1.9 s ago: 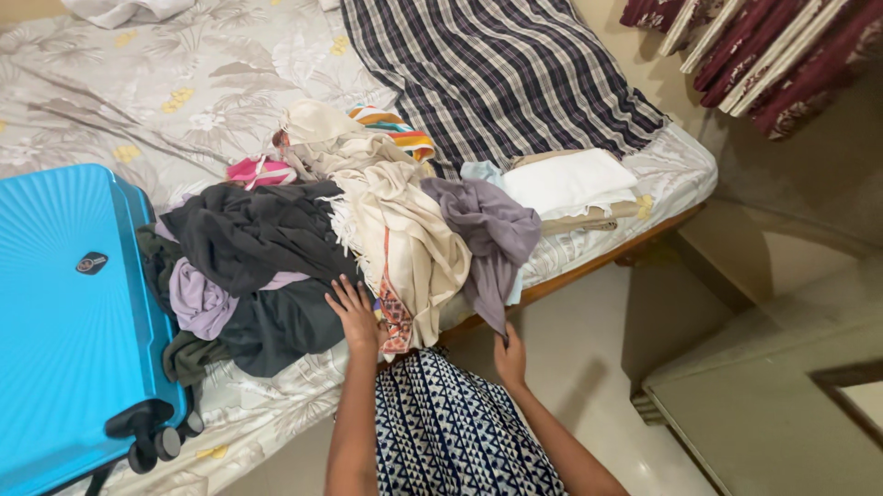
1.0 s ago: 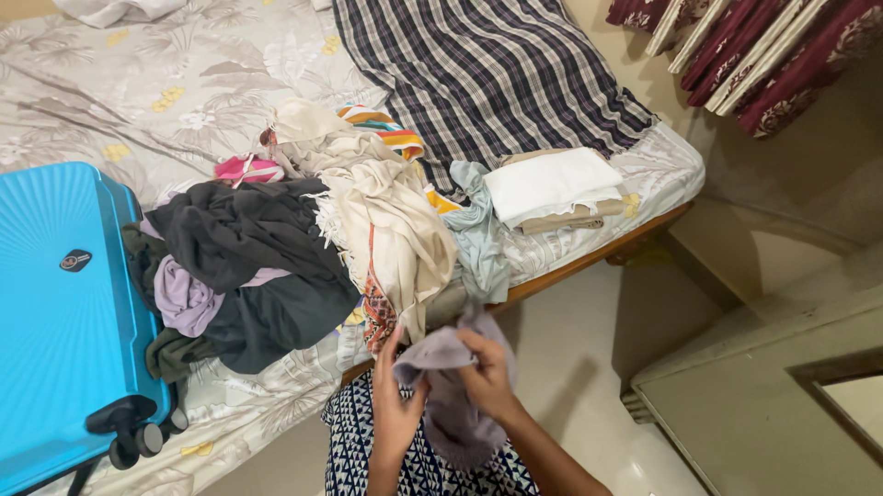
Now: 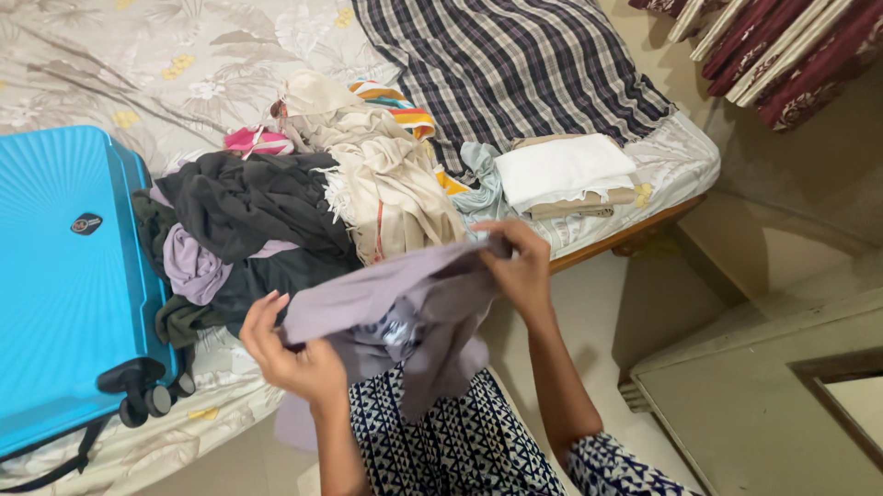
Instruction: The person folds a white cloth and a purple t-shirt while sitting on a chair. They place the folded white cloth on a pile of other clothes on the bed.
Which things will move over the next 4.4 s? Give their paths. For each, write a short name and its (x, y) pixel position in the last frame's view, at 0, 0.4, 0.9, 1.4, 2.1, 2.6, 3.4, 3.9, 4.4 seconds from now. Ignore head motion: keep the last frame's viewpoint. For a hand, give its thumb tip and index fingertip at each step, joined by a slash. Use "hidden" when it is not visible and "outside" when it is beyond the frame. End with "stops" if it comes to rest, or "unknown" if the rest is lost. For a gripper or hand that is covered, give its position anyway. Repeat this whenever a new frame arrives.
purple t-shirt with goose print: (397, 320) (411, 308) (435, 310) (378, 312) (343, 314) (387, 328) (407, 338) stops
left hand: (302, 315)/(284, 299) (339, 320)/(330, 283) (386, 328)/(383, 307) (290, 287)/(298, 295) (203, 309)/(196, 296) (286, 335)/(284, 325) (354, 325)/(340, 301) (324, 327)/(327, 320) (336, 341)/(329, 325)
right hand: (481, 253)/(477, 225) (449, 239)/(443, 219) (445, 250)/(440, 243) (427, 306)/(424, 283) (458, 212)/(464, 214) (455, 263)/(427, 256) (460, 273)/(443, 245) (462, 270)/(447, 245) (445, 283)/(449, 260)

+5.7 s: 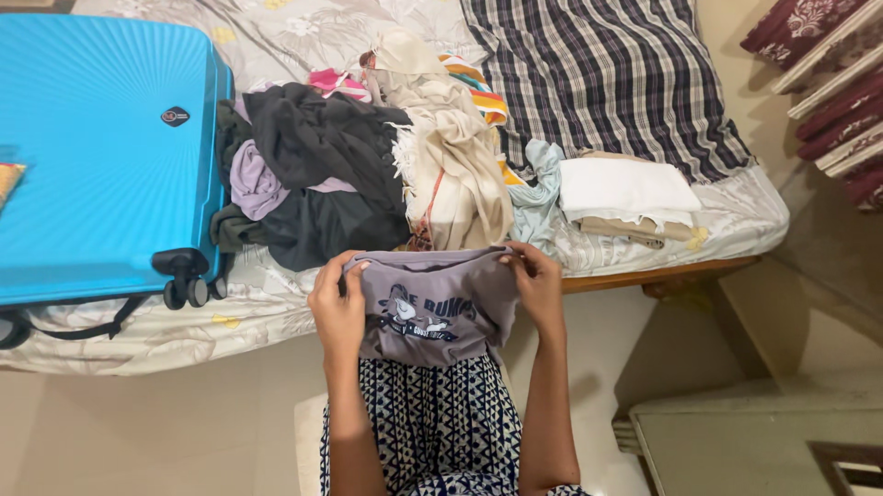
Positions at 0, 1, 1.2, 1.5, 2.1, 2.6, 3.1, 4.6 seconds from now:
purple t-shirt with goose print: (433, 303) (428, 322) (429, 303) (430, 297) (440, 304) (445, 305) (442, 310) (450, 317)
left hand: (358, 263)/(354, 257) (364, 281)/(358, 271) (370, 249)/(365, 247) (391, 253)/(388, 244) (363, 265)/(371, 260) (388, 281)/(384, 270) (383, 276)/(379, 273) (391, 298)/(379, 295)
right hand: (509, 258)/(505, 246) (510, 270)/(511, 262) (484, 246)/(488, 244) (479, 240)/(477, 251) (523, 244)/(520, 248) (514, 257)/(510, 242) (480, 283)/(474, 262) (499, 267)/(512, 263)

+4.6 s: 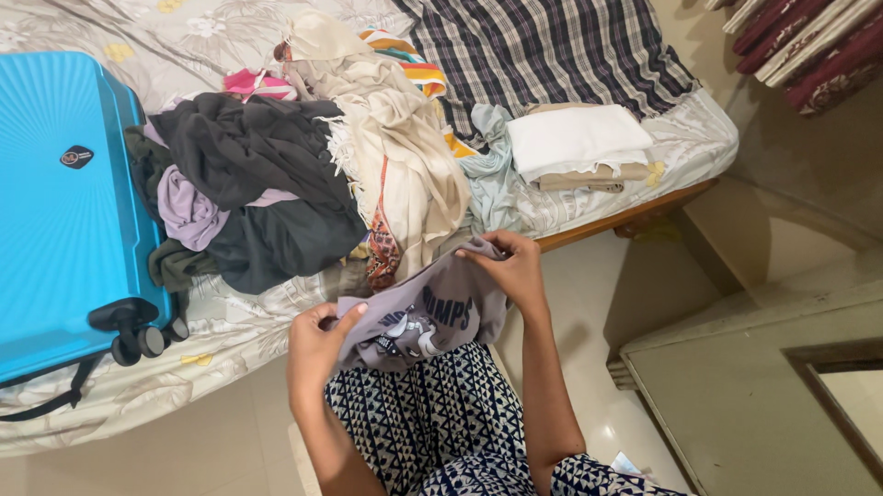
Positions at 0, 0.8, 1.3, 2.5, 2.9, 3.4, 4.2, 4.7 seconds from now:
purple t-shirt with goose print: (425, 311) (419, 332) (408, 303) (412, 310) (412, 311) (412, 313) (426, 315) (420, 314)
left hand: (361, 305)/(349, 303) (357, 304)/(360, 304) (370, 265)/(375, 285) (396, 266)/(395, 254) (391, 267)/(394, 259) (396, 265)/(399, 256) (412, 276)/(403, 263) (388, 278)/(415, 270)
right hand: (464, 252)/(477, 245) (453, 281)/(469, 277) (444, 236)/(449, 258) (414, 262)/(412, 251) (414, 276)/(406, 254) (413, 282)/(398, 259) (417, 267)/(413, 256) (420, 272)/(421, 257)

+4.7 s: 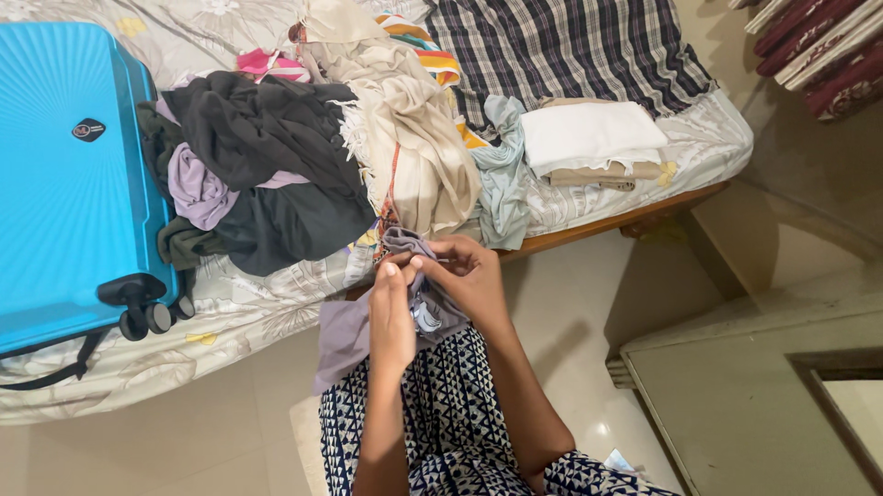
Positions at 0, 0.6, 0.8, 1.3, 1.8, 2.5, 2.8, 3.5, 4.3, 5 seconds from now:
purple t-shirt with goose print: (422, 303) (413, 307) (419, 295) (390, 264) (377, 271) (373, 274) (392, 286) (377, 291) stops
left hand: (392, 265)/(419, 259) (427, 264)/(423, 246) (413, 243)/(407, 226) (344, 197)/(322, 183) (331, 186)/(313, 177) (320, 191)/(301, 185) (306, 192)/(285, 187) (334, 237)/(317, 222) (321, 250)/(305, 237) (292, 253)/(279, 249)
right hand: (424, 261)/(425, 246) (432, 261)/(428, 247) (439, 258)/(452, 232) (474, 228)/(468, 232) (456, 251)/(456, 258) (399, 334)/(401, 323) (479, 319)/(489, 313) (455, 294)/(450, 284) (464, 284)/(459, 284) (516, 294)/(510, 269)

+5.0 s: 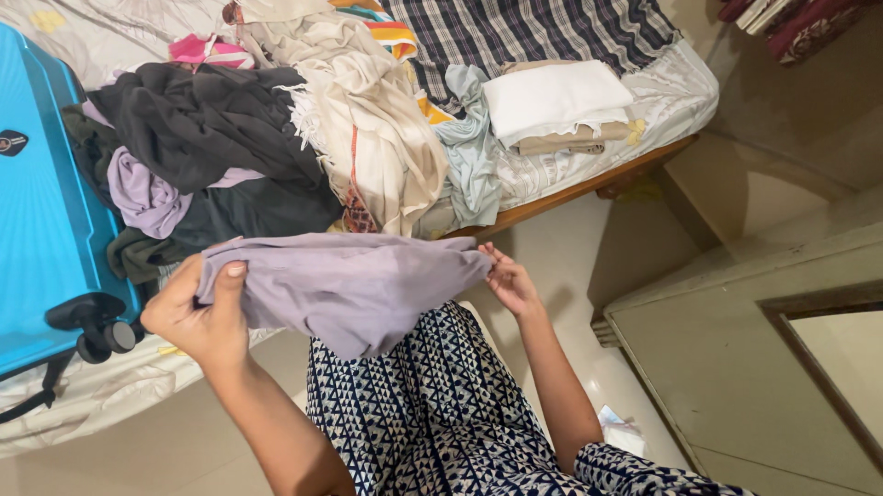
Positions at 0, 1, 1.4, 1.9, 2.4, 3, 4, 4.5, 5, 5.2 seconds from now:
purple t-shirt with goose print: (352, 287) (373, 308) (373, 339) (378, 335) (378, 334) (382, 333) (336, 299) (338, 308) stops
left hand: (241, 256)/(227, 252) (286, 316)/(277, 290) (309, 412)/(315, 375) (309, 402)/(316, 362) (316, 383)/(321, 357) (316, 386)/(323, 354) (245, 259)/(232, 257) (257, 269)/(240, 261) stops
right hand: (493, 270)/(486, 245) (460, 276)/(423, 263) (420, 302)/(405, 284) (436, 284)/(424, 274) (429, 301)/(414, 279) (426, 306)/(414, 290) (448, 271)/(443, 254) (421, 294)/(430, 279) (416, 280)/(406, 276) (435, 257)/(423, 249)

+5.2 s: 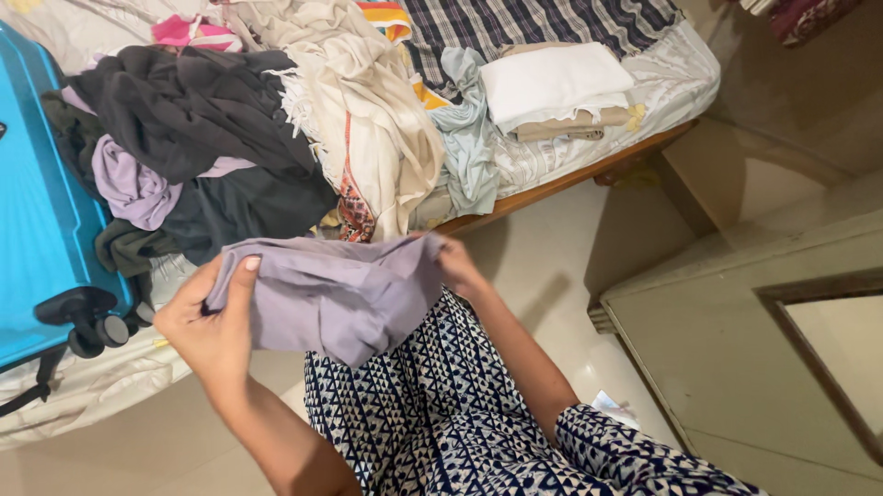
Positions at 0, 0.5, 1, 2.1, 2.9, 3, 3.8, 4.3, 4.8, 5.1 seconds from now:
purple t-shirt with goose print: (338, 293) (399, 199) (503, 97) (354, 265) (361, 311) (364, 316) (385, 317) (381, 316) (385, 308) (379, 314)
left hand: (248, 262)/(232, 254) (189, 151)/(147, 149) outside (183, 279)/(159, 290) (233, 343)/(219, 357) (235, 341)/(220, 355) (402, 292)/(387, 266) (436, 303)/(421, 273) stops
right hand: (432, 247)/(419, 239) (645, 110)/(642, 102) (778, 42)/(779, 28) (397, 99)/(376, 85) (388, 231)/(361, 233) (403, 253)/(375, 254) (466, 306)/(440, 303) (441, 272)/(436, 273) (469, 227)/(465, 226) (434, 266)/(438, 269)

